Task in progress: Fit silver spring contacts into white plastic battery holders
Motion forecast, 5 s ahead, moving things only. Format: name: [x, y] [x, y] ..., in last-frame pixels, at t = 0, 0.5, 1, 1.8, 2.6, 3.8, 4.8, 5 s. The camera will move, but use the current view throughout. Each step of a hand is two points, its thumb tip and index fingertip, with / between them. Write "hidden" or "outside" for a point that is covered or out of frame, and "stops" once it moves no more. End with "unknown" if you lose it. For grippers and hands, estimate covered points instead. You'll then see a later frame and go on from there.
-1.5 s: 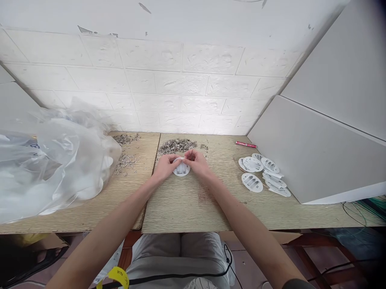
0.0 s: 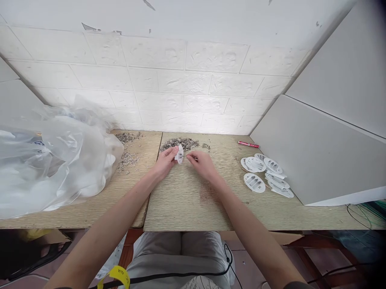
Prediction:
small thin metal tool: [192, 157] [188, 157] [185, 158] hidden [182, 159] [183, 161] hidden hidden
right hand: [187, 156]/[185, 160] [187, 157]/[183, 158] [186, 158]/[181, 156] [188, 160]/[181, 160] [186, 161]/[181, 162] [184, 161]/[181, 163] [187, 163]/[183, 165] [189, 164]/[183, 164]

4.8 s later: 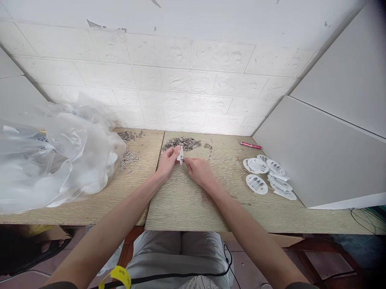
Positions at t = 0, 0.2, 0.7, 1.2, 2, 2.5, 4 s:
left hand: [180, 146]/[181, 155] [180, 146]/[180, 154] [185, 150]/[183, 157] [182, 148]/[182, 155] [185, 150]/[184, 158] stops

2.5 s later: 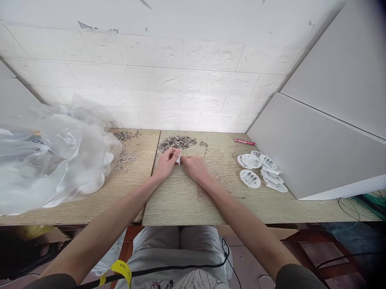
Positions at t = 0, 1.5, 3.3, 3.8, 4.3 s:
left hand: [180, 149]/[180, 156] [180, 150]/[180, 152] [178, 145]/[180, 150] [176, 145]/[179, 148] [178, 145]/[182, 147]

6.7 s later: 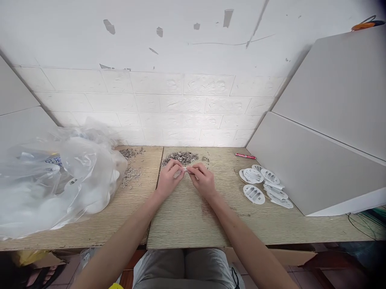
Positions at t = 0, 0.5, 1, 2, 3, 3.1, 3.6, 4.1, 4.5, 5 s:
round white plastic battery holder: [182, 172] [184, 184] [185, 187] [183, 189] [187, 182] [187, 181] [187, 182] [178, 171] [182, 167] [183, 173]
small thin metal tool: [190, 171] hidden hidden hidden hidden hidden hidden hidden [200, 160] [197, 160]
left hand: [184, 170]/[184, 172] [186, 176]/[184, 177] [187, 183]/[186, 185] [189, 180]/[184, 182] [187, 177]/[184, 181] [187, 176]/[184, 181] [187, 177]/[184, 182] [184, 167]/[179, 161] [184, 169]/[179, 163] [185, 168]/[186, 166]
right hand: [190, 170]/[186, 170] [187, 177]/[190, 180] [189, 184]/[190, 186] [185, 181]/[190, 182] [139, 176]/[139, 176] [140, 174]/[139, 177] [138, 172]/[136, 173] [175, 165]/[171, 165] [191, 161]/[193, 161] [188, 164]/[189, 164]

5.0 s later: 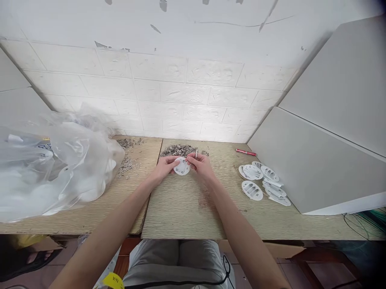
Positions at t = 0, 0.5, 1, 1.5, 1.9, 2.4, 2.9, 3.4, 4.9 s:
round white plastic battery holder: [182, 166] [182, 166] [180, 180] [187, 174] [191, 172] [189, 169] [179, 158] [182, 161] [184, 163]
small thin metal tool: [197, 153] [195, 156] hidden hidden hidden [204, 152] [198, 155] [197, 157] [196, 158]
left hand: [183, 161]/[184, 159] [183, 160]/[185, 161] [182, 159]/[179, 166] [184, 163]/[187, 158] [189, 173]/[195, 166] [186, 168]/[190, 162] [174, 156]/[179, 154] [180, 158]/[182, 155] [181, 161]/[184, 156]
right hand: [187, 157]/[187, 157] [186, 159]/[187, 160] [182, 163]/[185, 168] [191, 155]/[190, 156] [197, 152]/[195, 155] [195, 152]/[196, 154] [188, 160]/[189, 161] [189, 160]/[189, 161] [188, 159]/[191, 165]

